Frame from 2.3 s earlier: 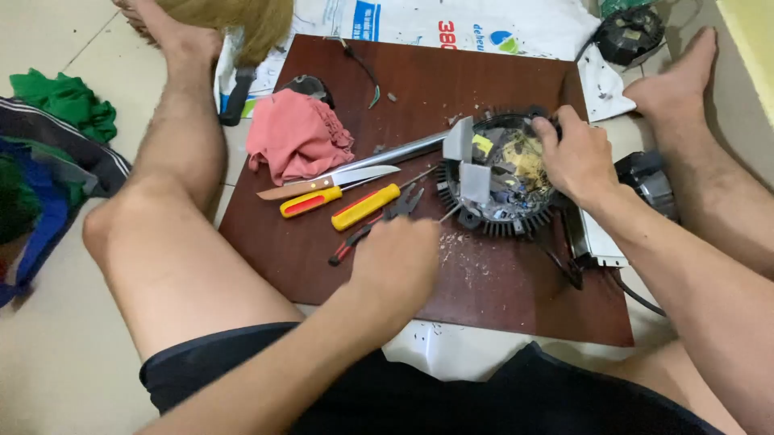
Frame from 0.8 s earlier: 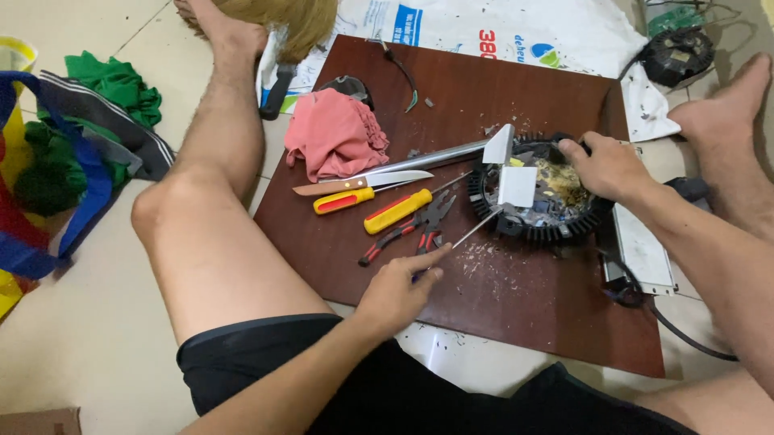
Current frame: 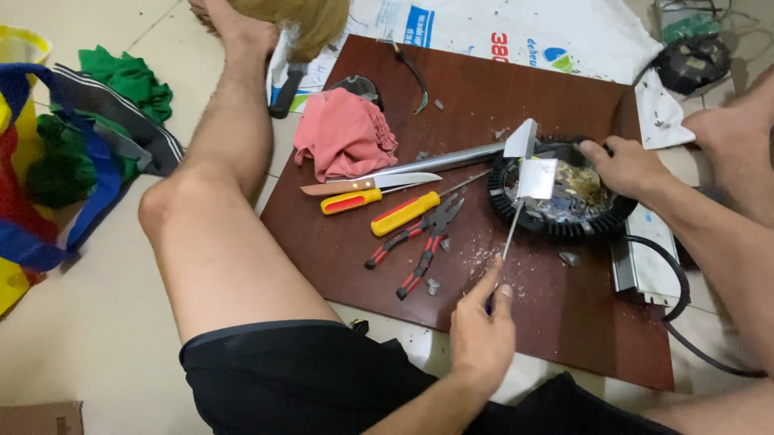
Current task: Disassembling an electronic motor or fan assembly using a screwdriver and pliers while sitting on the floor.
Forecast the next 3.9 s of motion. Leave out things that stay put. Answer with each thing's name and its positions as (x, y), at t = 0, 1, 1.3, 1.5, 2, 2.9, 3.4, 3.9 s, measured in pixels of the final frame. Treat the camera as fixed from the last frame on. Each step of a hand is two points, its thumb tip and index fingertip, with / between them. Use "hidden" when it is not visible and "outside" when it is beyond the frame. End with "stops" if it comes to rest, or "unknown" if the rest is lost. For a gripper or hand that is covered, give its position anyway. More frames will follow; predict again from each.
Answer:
round black finned housing: (562, 188) (559, 193) (547, 207) (537, 195) (528, 199) (543, 202) (534, 201) (536, 207)
blue-handled screwdriver: (501, 266) (534, 246) (514, 236) (472, 210) (460, 212) (453, 214) (450, 215) hidden
left hand: (500, 297)/(499, 262) (552, 263)/(536, 235) (522, 241)/(515, 229) (467, 223)/(475, 213) (435, 222)/(425, 210) (496, 217)/(490, 200) (426, 225)/(436, 218) (473, 221)/(469, 211)
right hand: (587, 145)/(606, 156) (617, 161)/(637, 169) (611, 206)/(619, 225) (593, 191)/(614, 204) (559, 157)/(579, 159) (554, 156)/(570, 159) (561, 157)/(576, 159) (547, 157)/(561, 158)

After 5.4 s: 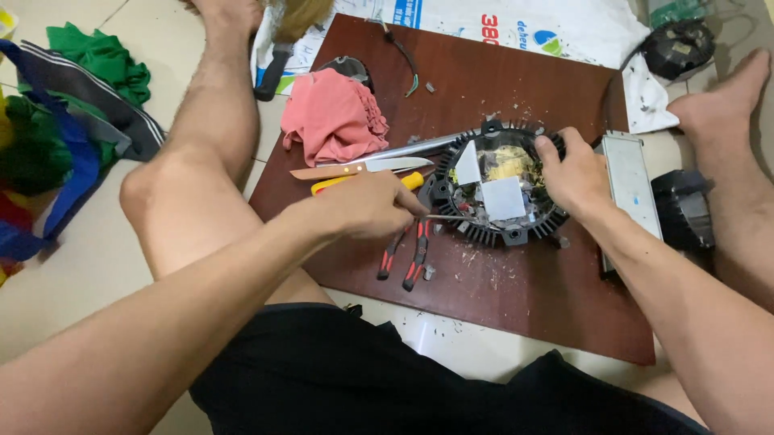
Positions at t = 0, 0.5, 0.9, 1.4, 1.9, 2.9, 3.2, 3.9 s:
round black finned housing: (502, 184) (507, 185) (504, 188) (508, 189) (521, 184) (518, 185) (519, 183) (516, 189)
blue-handled screwdriver: (427, 216) (410, 246) (419, 248) (431, 250) (430, 246) (455, 222) (459, 213) hidden
left hand: (406, 221)/(428, 220) (398, 258)/(416, 241) (426, 209)/(429, 208) (422, 264)/(442, 251) (426, 253)/(441, 242) (433, 231)/(448, 229) (435, 224)/(429, 226) (462, 260)/(437, 244)
right hand: (542, 141)/(556, 140) (542, 137)/(554, 138) (531, 140)/(541, 139) (534, 140)/(547, 136) (552, 138)/(568, 140) (574, 125)/(577, 129) (594, 120)/(589, 138) (576, 130)/(577, 144)

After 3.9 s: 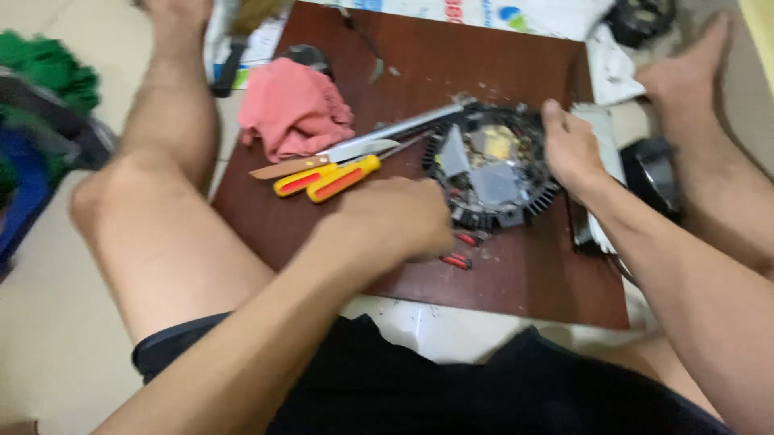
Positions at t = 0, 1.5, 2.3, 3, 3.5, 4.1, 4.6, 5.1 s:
round black finned housing: (492, 167) (498, 170) (500, 173) (503, 158) (512, 143) (523, 151) stops
blue-handled screwdriver: hidden hidden (454, 240) (436, 241) (444, 241) (447, 241) (449, 217) (448, 229)
left hand: (443, 241)/(418, 227) (415, 186)/(395, 202) (439, 274)/(447, 241) (432, 254)/(447, 232) (440, 252)/(454, 232) (442, 253)/(455, 235) (438, 229)/(454, 218) (439, 241)/(453, 226)
right hand: (546, 103)/(548, 118) (534, 108)/(541, 118) (544, 117)/(543, 128) (552, 91)/(564, 100) (472, 174)/(504, 163) (503, 155)/(513, 130) (450, 136)/(489, 118) (503, 116)/(512, 124)

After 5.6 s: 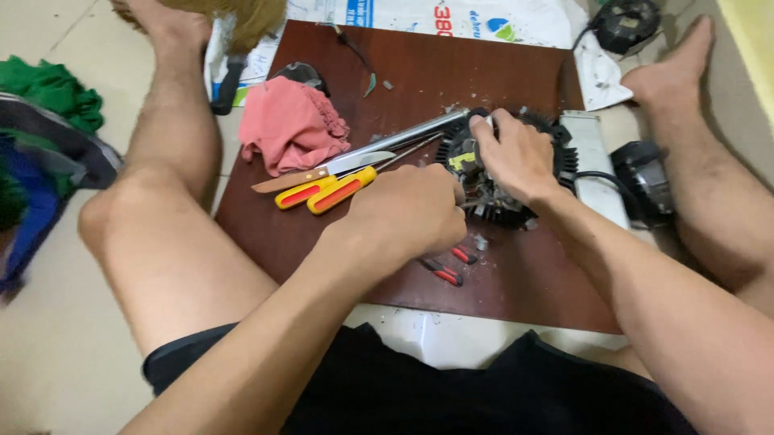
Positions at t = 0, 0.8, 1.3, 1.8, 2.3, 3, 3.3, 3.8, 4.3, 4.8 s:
round black finned housing: (508, 167) (518, 164) (506, 146) (504, 178) (512, 188) (513, 185) (520, 175) (524, 173) (539, 175) (529, 196)
blue-handled screwdriver: (466, 204) hidden hidden hidden (447, 244) (455, 260) (469, 265) (464, 231) (459, 197) (422, 160)
left hand: (453, 221)/(449, 222) (526, 198)/(478, 141) (457, 206)/(447, 197) (467, 262)/(469, 262) (429, 279)/(438, 262) (444, 288)/(451, 264) (471, 281)/(471, 260) (451, 239)/(452, 242) (450, 209)/(460, 205) (424, 170)/(433, 167)
right hand: (473, 119)/(488, 139) (484, 161)/(496, 142) (468, 144)/(477, 140) (516, 96)/(520, 115) (543, 121)/(559, 147) (556, 113)/(563, 144) (584, 108)/(583, 141) (481, 142)/(491, 129) (534, 129)/(529, 133) (498, 140)/(504, 159)

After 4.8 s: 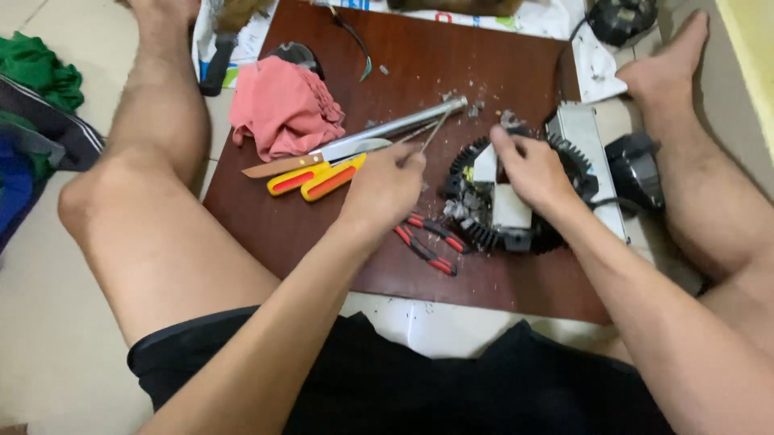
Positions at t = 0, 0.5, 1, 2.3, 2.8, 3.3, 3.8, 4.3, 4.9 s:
blue-handled screwdriver: (420, 151) (426, 200) (358, 174) (379, 192) stops
yellow and red screwdriver: (314, 173) (314, 173) (314, 173) (319, 179) (414, 211) (413, 217) (412, 219) (411, 212) (407, 222)
left hand: (421, 161)/(429, 159) (417, 206)/(428, 203) (359, 201)/(363, 174) (307, 193)/(293, 176) (409, 218)/(404, 210) (410, 224)/(409, 216) (411, 225)/(408, 219) (417, 228)/(416, 209) (408, 227)/(414, 220)
right hand: (492, 133)/(496, 153) (495, 129)/(502, 164) (502, 123)/(505, 150) (489, 132)/(492, 157) (489, 128)/(492, 167) (491, 128)/(493, 166) (487, 127)/(493, 165) (487, 129)/(495, 170) (478, 139)/(506, 184)

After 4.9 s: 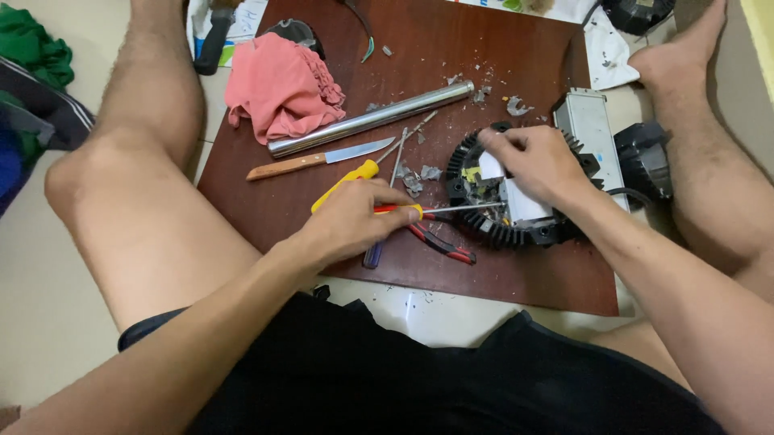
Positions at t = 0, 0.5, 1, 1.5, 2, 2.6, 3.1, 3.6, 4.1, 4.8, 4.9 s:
yellow and red screwdriver: (410, 213) (413, 218) (416, 217) (422, 225) (426, 225) (431, 234) (427, 221) (425, 218) (423, 207) stops
left hand: (410, 218)/(416, 211) (411, 236)/(415, 217) (415, 224)/(425, 210) (426, 212)/(427, 219) (419, 207)/(421, 223) (424, 211)/(425, 235) (414, 204)/(415, 232) (416, 219)/(402, 229) (408, 195)/(397, 208) (392, 193)/(390, 224) (413, 216)/(393, 206)
right hand: (483, 128)/(510, 175) (472, 163)/(509, 169) (483, 158)/(506, 173) (480, 161)/(504, 176) (482, 157)/(500, 173) (480, 157)/(498, 172) (478, 156)/(498, 164) (481, 156)/(503, 172) (480, 151)/(515, 174) (481, 158)/(503, 174) (481, 157)/(504, 174)

